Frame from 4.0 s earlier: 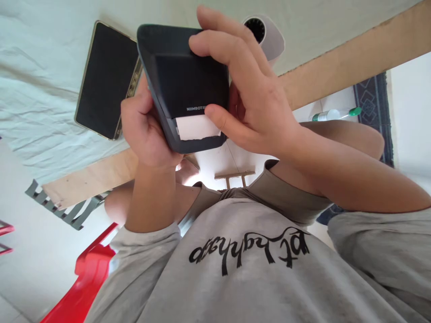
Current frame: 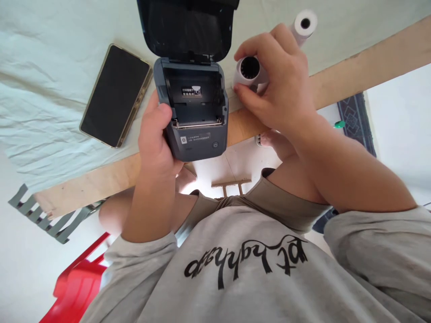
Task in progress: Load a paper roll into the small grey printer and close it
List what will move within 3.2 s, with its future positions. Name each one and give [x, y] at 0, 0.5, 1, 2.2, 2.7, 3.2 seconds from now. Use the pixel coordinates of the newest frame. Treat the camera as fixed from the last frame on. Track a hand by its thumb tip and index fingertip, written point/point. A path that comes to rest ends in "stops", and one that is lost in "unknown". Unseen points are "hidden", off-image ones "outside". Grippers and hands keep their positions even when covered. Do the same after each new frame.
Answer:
white paper roll with wide black core: [248, 74] [247, 75] [206, 82] [198, 116] hidden hidden
left hand: [161, 97]/[184, 87] [158, 101]/[183, 89] [163, 101]/[183, 88] [193, 136]/[170, 81] [194, 142]/[165, 83] unknown
right hand: [244, 93]/[236, 60] [243, 96]/[234, 53] [220, 91]/[196, 57] [213, 114]/[201, 98] [210, 96]/[202, 74] [211, 98]/[193, 68]

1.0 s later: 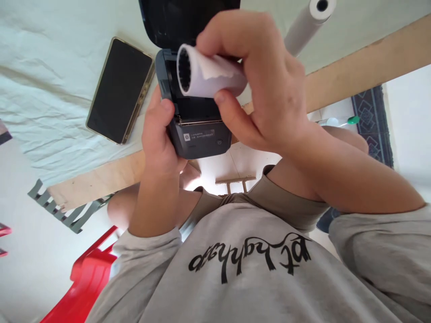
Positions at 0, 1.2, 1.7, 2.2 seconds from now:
small grey printer: [195, 109] [194, 100] [197, 108] [196, 106]
white paper roll with wide black core: [210, 74] [201, 112] hidden hidden
left hand: [165, 96]/[186, 82] [196, 133]/[173, 75] [198, 139]/[167, 76] unknown
right hand: [225, 85]/[200, 47] [217, 110]/[205, 93] [215, 91]/[206, 67] [215, 93]/[196, 61]

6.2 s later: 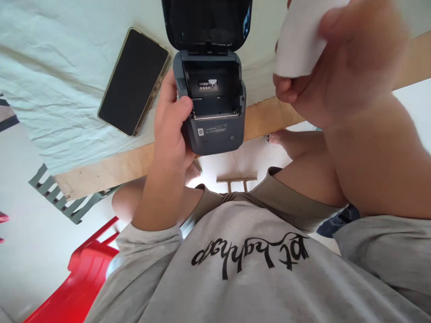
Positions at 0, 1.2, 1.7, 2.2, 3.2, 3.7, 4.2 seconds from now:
small grey printer: [210, 99] [213, 101] [215, 98] [213, 113] [214, 109] [215, 105] [216, 101]
white paper roll with wide black core: [302, 36] [269, 58] stops
white paper roll with narrow black core: hidden [325, 27] [359, 2] [222, 87] [212, 89] [215, 106] [222, 115]
left hand: [183, 91]/[191, 68] [190, 94]/[196, 63] [191, 96]/[199, 64] [191, 96]/[198, 73] [195, 103]/[195, 60] unknown
right hand: [315, 25]/[276, 17] [310, 52]/outside outside [229, 98]/[212, 60] [239, 75]/[224, 71] [233, 124]/[233, 121] unknown

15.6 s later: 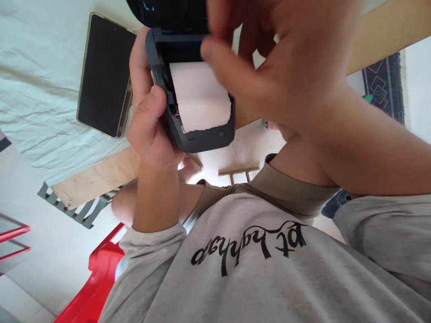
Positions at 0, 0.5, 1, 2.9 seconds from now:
white paper roll with wide black core: [199, 90] [210, 106] [305, 19] hidden
right hand: [199, 31]/[197, 36] [220, 109]/[196, 64] outside [238, 74]/outside

